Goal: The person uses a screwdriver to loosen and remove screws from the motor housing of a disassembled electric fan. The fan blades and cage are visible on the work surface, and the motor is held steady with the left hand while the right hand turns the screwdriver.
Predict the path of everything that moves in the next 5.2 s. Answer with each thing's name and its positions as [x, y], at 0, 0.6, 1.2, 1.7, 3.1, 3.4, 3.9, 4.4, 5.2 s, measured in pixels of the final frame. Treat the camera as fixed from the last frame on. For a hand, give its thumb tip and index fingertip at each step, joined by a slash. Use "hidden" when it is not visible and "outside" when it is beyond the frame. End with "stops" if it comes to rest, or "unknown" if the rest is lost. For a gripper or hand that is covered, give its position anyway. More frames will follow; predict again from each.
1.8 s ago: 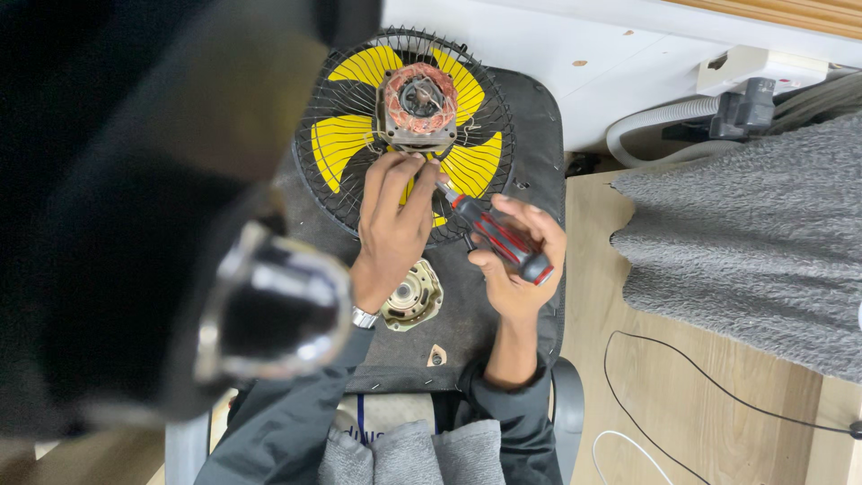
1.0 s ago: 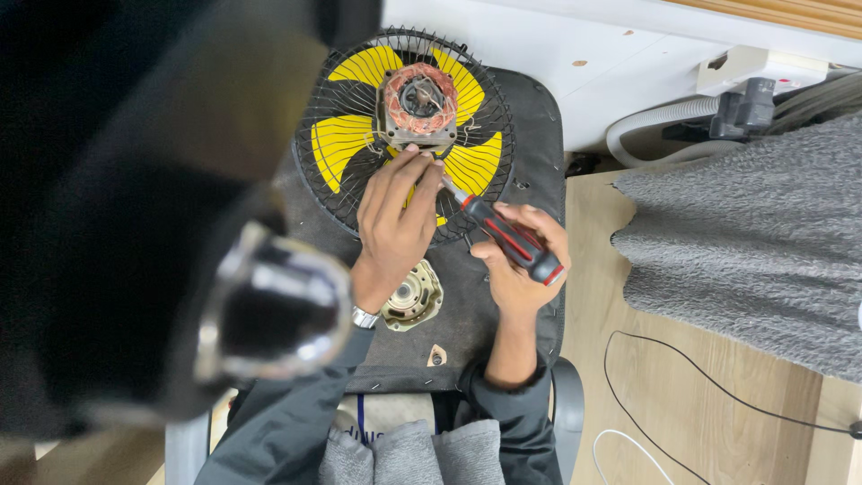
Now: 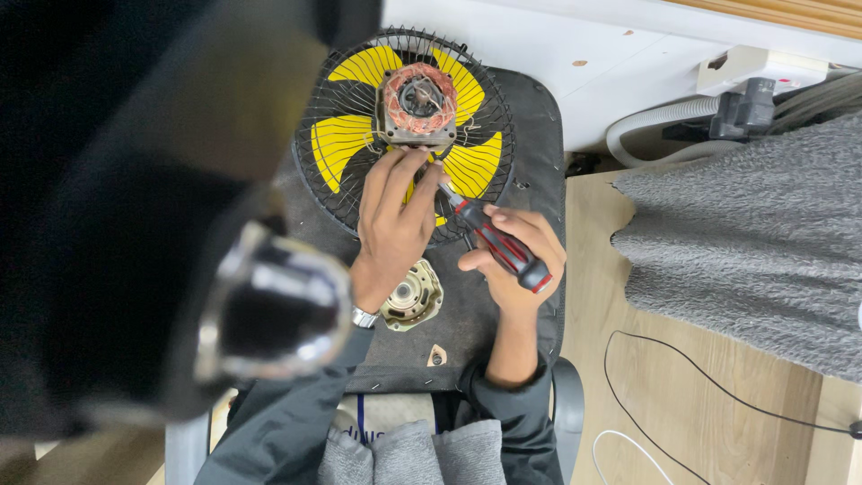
right hand: [462, 255]/[500, 218] [471, 253]/[510, 214] [466, 243]/[507, 207] [476, 238]/[518, 200] [469, 244]/[528, 206] [479, 246]/[523, 209] [485, 245]/[529, 211] [485, 248]/[531, 210] [473, 256]/[518, 213]

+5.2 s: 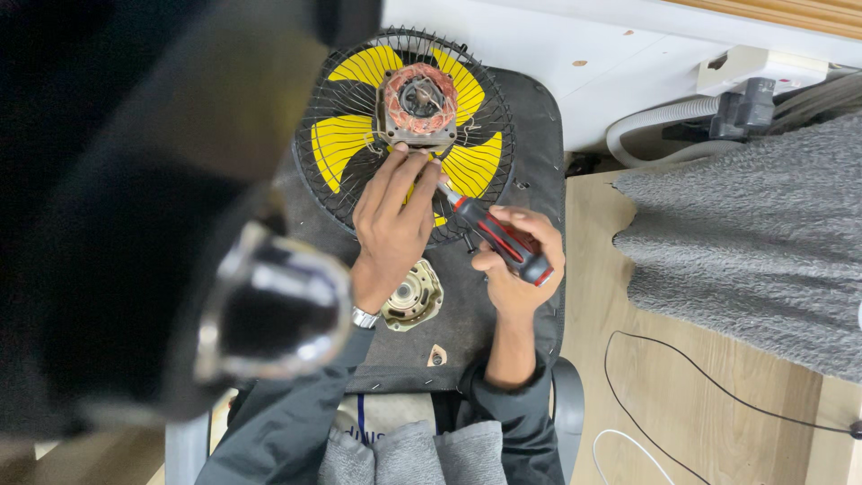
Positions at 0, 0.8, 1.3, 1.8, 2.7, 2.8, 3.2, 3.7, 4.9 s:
red and black screwdriver: [488, 229] [508, 219] [498, 224] [498, 221] [472, 246] [473, 244] [467, 234] [482, 231] [484, 192]
left hand: [425, 187]/[433, 164] [435, 180]/[432, 158] [431, 185]/[431, 160] [426, 184]/[430, 158] [422, 184]/[426, 160] [422, 182]/[426, 160] [426, 184]/[422, 154] [419, 183]/[429, 149] [426, 180]/[422, 147]
right hand: [473, 256]/[518, 214] [500, 237]/[560, 192] [473, 239]/[558, 203] [486, 237]/[523, 193] [438, 251]/[465, 219] [438, 249]/[463, 218] [423, 259]/[426, 198] [435, 239]/[446, 177] [434, 219]/[429, 171]

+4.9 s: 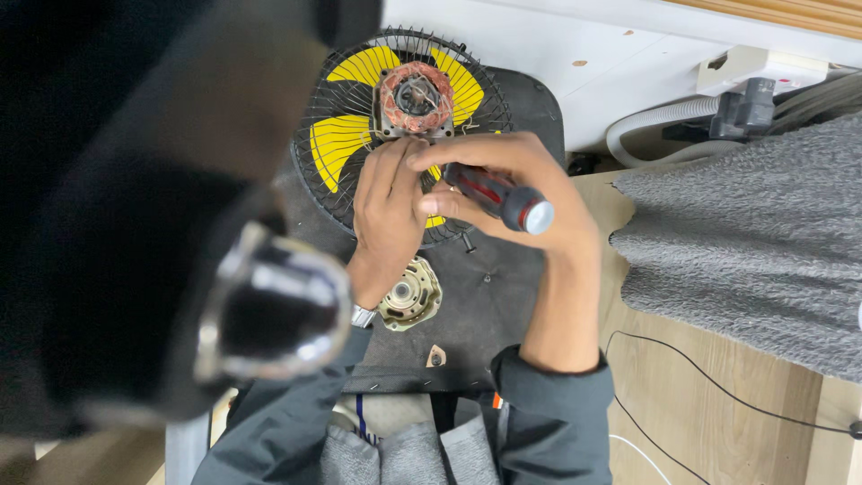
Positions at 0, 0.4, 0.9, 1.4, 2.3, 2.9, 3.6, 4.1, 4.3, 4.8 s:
red and black screwdriver: [482, 189] [486, 140] [465, 250] [477, 242] [483, 225] [487, 208] [498, 208] [493, 219] [496, 221] [501, 201]
right hand: [432, 215]/[427, 167] [433, 181]/[417, 145] [412, 225]/[434, 189] [423, 217]/[433, 193] [454, 238]/[500, 208] [476, 227]/[514, 200] [512, 212]/[529, 194] [497, 228]/[515, 207] [510, 228]/[525, 208] [509, 199]/[516, 179]

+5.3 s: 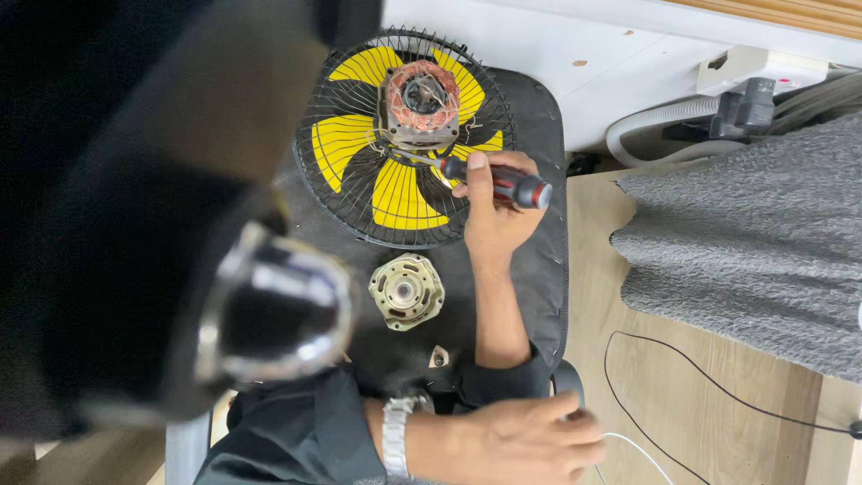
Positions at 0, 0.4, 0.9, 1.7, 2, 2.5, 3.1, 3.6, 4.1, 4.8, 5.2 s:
red and black screwdriver: [478, 175] [479, 161] [503, 184] [520, 209] [514, 210] [515, 207] [517, 202] [515, 211] [513, 211] [504, 222] [507, 229]
left hand: [552, 466]/[550, 447] [551, 474]/[553, 459] [546, 461]/[555, 450] [446, 189]/[461, 156] [436, 183]/[452, 152] [432, 185]/[452, 150] [428, 186]/[449, 147] [428, 183]/[443, 151] [428, 183]/[440, 152] stops
right hand: [476, 160]/[486, 162] [478, 141]/[483, 146] [511, 169]/[516, 171] [497, 209]/[536, 187] [491, 220]/[540, 178] [490, 215]/[536, 183] [490, 191]/[539, 174] [486, 214]/[528, 191] [491, 218]/[529, 190] [473, 228]/[522, 193] [478, 237]/[515, 207]

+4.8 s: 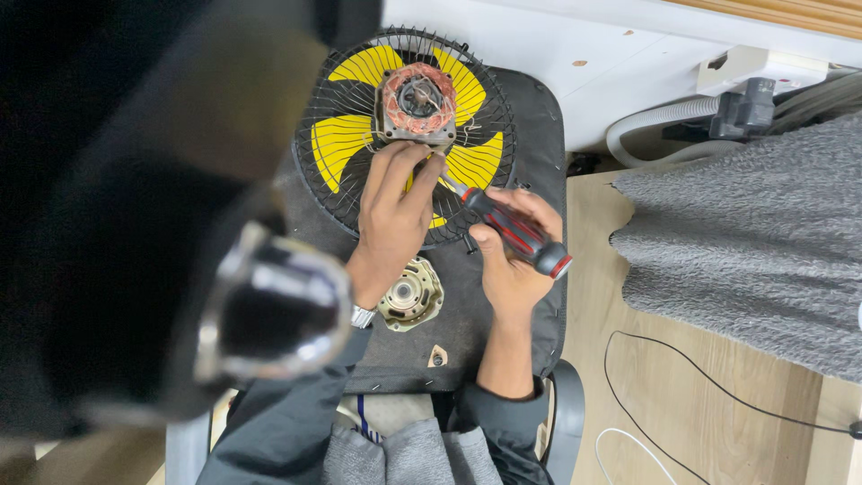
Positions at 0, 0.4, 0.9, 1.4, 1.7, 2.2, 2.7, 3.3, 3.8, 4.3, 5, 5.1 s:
red and black screwdriver: [504, 222] [508, 229] [492, 238] [499, 238] [509, 229] [503, 225] [506, 227] [508, 225] [508, 219] [507, 221] [499, 231] [502, 230]
right hand: [473, 228]/[522, 193] [478, 237]/[515, 207] [456, 247]/[500, 212] [466, 241]/[533, 204] [490, 238]/[543, 193] [486, 239]/[534, 199] [491, 250]/[548, 202] [496, 247]/[531, 207] [499, 245]/[537, 209] [495, 245]/[546, 209] [479, 256]/[536, 220] [484, 259]/[543, 211]

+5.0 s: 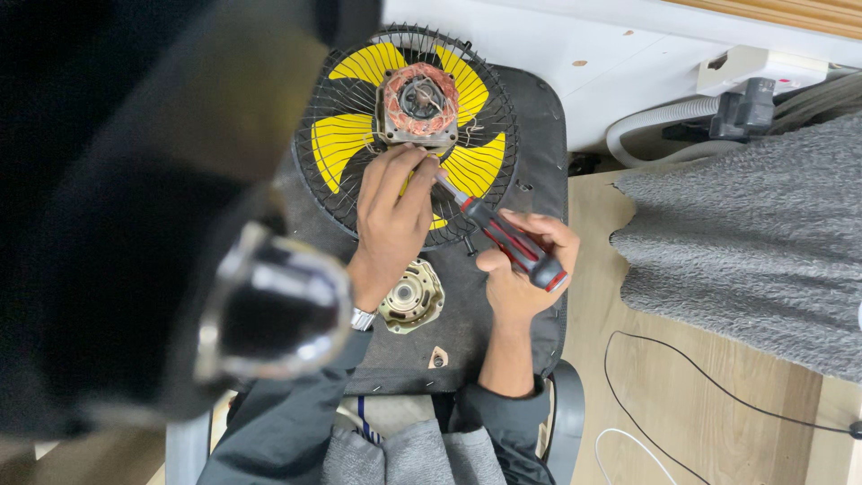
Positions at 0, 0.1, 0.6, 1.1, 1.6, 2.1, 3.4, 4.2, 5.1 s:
right hand: [479, 257]/[536, 221] [485, 260]/[544, 212] [495, 261]/[537, 212] [489, 255]/[548, 212] [499, 248]/[544, 209] [496, 242]/[537, 211] [482, 242]/[545, 205] stops

